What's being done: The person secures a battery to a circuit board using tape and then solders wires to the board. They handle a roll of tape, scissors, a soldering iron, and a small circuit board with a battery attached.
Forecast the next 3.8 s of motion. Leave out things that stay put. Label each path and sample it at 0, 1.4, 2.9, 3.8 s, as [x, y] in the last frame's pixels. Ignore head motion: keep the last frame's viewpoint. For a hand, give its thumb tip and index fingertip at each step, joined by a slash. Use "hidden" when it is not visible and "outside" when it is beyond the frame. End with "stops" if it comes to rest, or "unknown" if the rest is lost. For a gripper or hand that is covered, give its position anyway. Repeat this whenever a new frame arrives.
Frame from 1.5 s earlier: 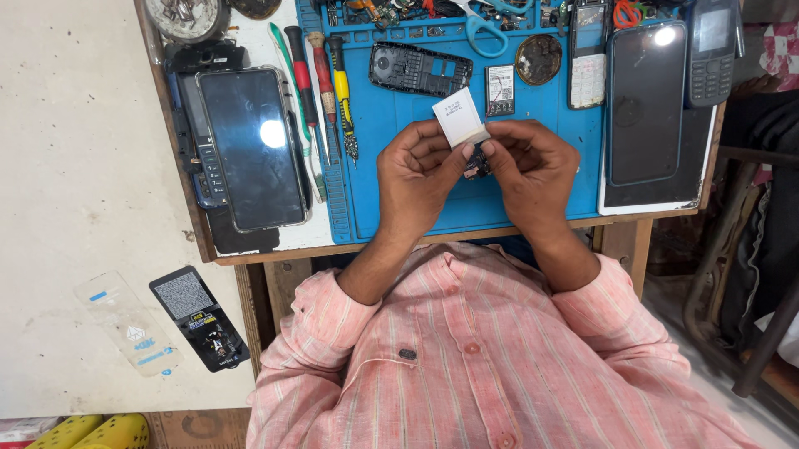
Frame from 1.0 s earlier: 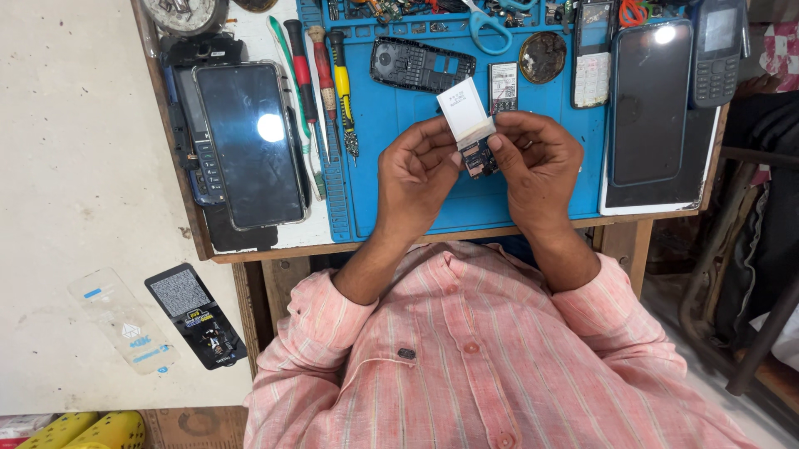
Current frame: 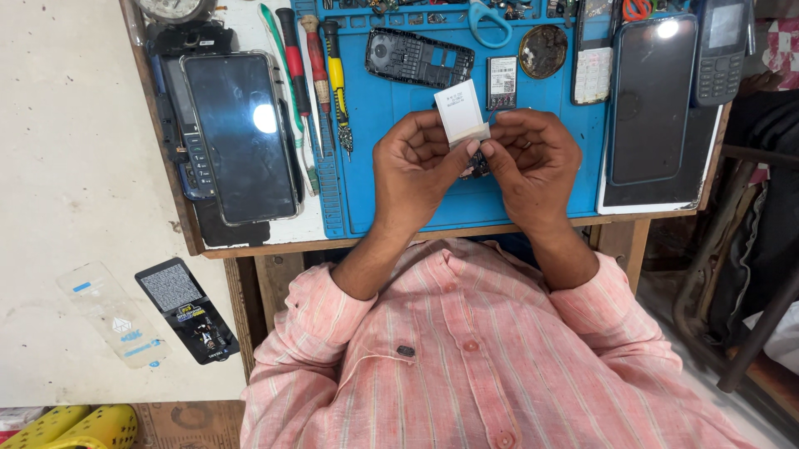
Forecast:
left hand: [471, 143]/[458, 120] [461, 149]/[455, 118] [451, 128]/[442, 95] [481, 173]/[447, 107]
right hand: [485, 142]/[504, 113] [481, 140]/[518, 82] [491, 167]/[501, 112] [487, 168]/[506, 127]

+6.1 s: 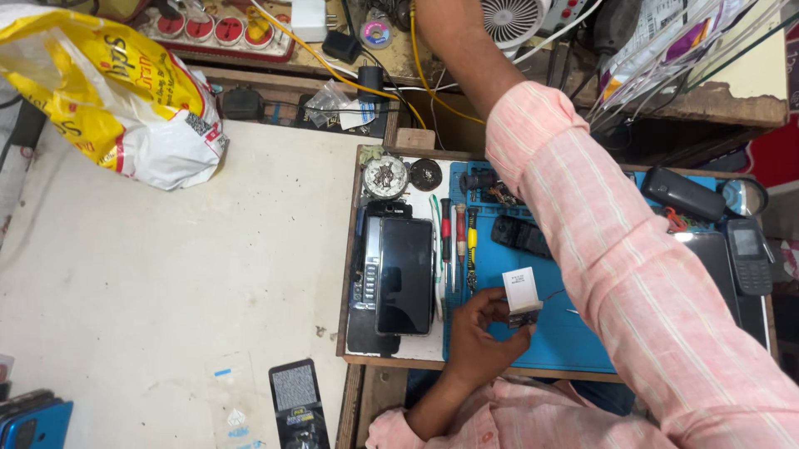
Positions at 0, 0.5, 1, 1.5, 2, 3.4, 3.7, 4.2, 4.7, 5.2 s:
small circuit board with white panel: [523, 301] [521, 300] [516, 292] [500, 287] [513, 280] [534, 291] [570, 316] [559, 316] [554, 317] [554, 313]
yellow soldering iron: hidden [530, 46] [568, 156] [601, 250] [628, 236] [649, 251] stops
yellow and black screwdriver: [472, 246] [472, 246] [472, 246] [472, 246] [472, 246] [472, 246] [472, 246] [472, 246] [472, 246] [497, 236]
left hand: [531, 331]/[517, 296] [531, 328]/[516, 293] [530, 319]/[510, 284] [517, 312]/[494, 282] [530, 314]/[506, 277] [542, 316]/[526, 288] [562, 338]/[558, 305] [557, 354]/[544, 289] [559, 360]/[528, 286] [520, 274]/[513, 253]

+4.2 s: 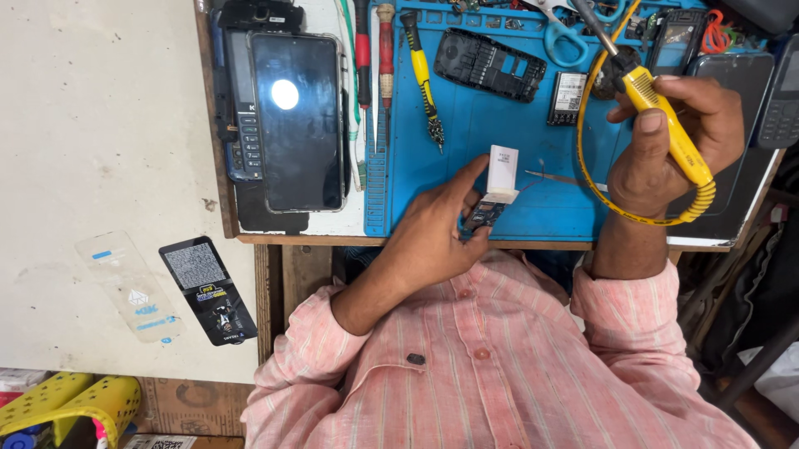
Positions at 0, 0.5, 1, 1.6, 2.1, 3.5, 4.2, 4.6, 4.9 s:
yellow soldering iron: [645, 95] [647, 97] [647, 91] [638, 89] [651, 85] [683, 78] [649, 73] [688, 69] [709, 87]
dark solder wire spool: outside outside outside outside outside outside [499, 69] [487, 57] [388, 2]
yellow and black screwdriver: [422, 74] [422, 74] [421, 73] [402, 56] [431, 88] stops
left hand: [487, 233]/[484, 151] [487, 243]/[462, 149] [451, 135]/[443, 101] [401, 109]/[403, 85] outside [419, 29]/outside [520, 117]/[518, 67] [509, 100]/[504, 47] [428, 40]/outside
right hand: [648, 119]/[669, 83] [652, 121]/[672, 84] [656, 118]/[673, 81] [652, 112]/[661, 82] [656, 96]/[670, 68] [709, 118]/[700, 61] [559, 107]/[629, 103] [601, 128]/[661, 93] [712, 138]/[737, 72]

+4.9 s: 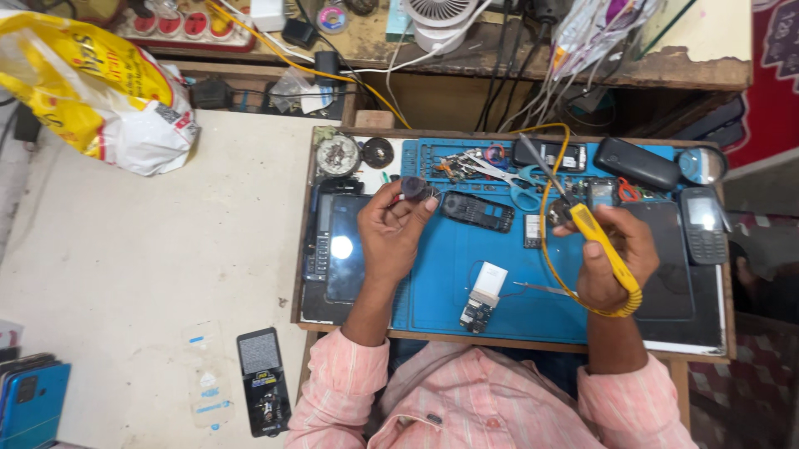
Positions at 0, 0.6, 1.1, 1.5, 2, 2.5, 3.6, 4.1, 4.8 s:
yellow soldering iron: [583, 220] [637, 208] [615, 219] [589, 223] [586, 223] stops
dark solder wire spool: [415, 190] [424, 189] [449, 181] [451, 183] stops
left hand: [433, 203]/[421, 182] [444, 201]/[430, 178] [466, 194]/[453, 167] [469, 196]/[456, 169] stops
right hand: [593, 245]/[597, 212] [665, 214]/[635, 211] [641, 224]/[618, 218] [609, 229]/[597, 215] [606, 228]/[594, 216] [607, 228]/[595, 215] [603, 228]/[592, 216] stops

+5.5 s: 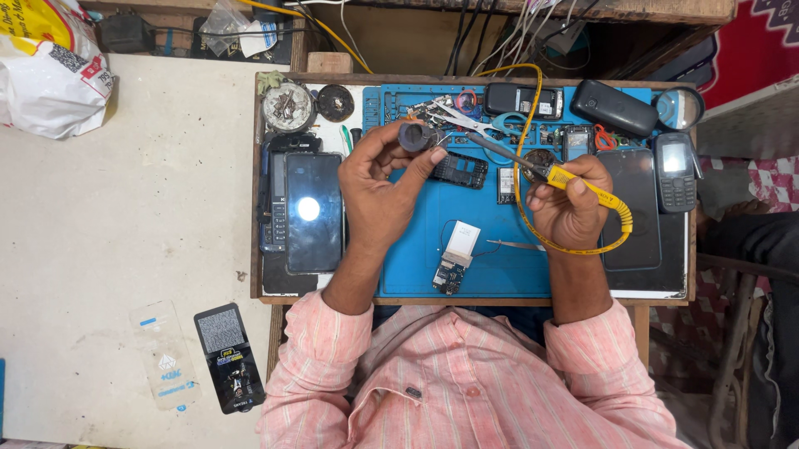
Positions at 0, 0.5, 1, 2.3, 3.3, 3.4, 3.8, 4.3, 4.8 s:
small circuit board with white panel: [456, 258] hidden hidden [493, 252] [442, 236] [435, 237] [434, 229] [427, 219] [437, 222]
yellow soldering iron: [559, 178] [573, 171] [567, 177] [638, 159] [595, 172] [593, 175] [597, 181] [575, 244] [542, 257]
dark solder wire spool: [416, 136] [345, 126] [359, 131] [352, 126] [352, 126] [352, 126] [352, 126] hidden hidden
left hand: [438, 153]/[420, 124] [352, 134]/[336, 114] [381, 144]/[359, 115] [478, 269]/[454, 221] [442, 260]/[429, 219] [442, 261]/[427, 220] [430, 258]/[426, 222] [432, 256]/[427, 223] [436, 256]/[440, 231]
right hand: [579, 181]/[568, 171] [594, 176]/[578, 171] [590, 181]/[576, 172] [654, 167]/[636, 156] [619, 180]/[603, 175] [618, 183]/[601, 178] [621, 189]/[602, 187] [586, 253]/[576, 234] [548, 266]/[544, 249]

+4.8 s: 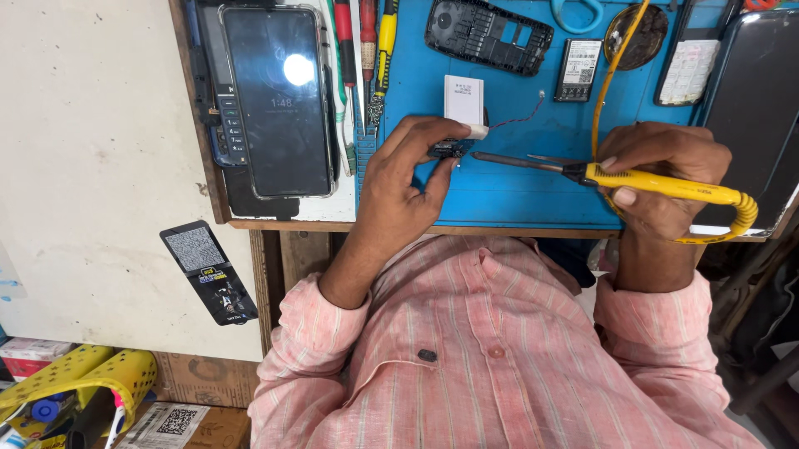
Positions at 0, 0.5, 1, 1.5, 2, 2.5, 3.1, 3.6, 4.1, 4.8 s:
yellow soldering iron: [612, 176] [601, 175] [594, 175] [588, 176] stops
right hand: [620, 193]/[615, 161] [607, 190]/[602, 160] [601, 189]/[595, 161] [594, 188]/[590, 161] [593, 189]/[590, 161] [593, 189]/[589, 160] [593, 187]/[590, 159] stops

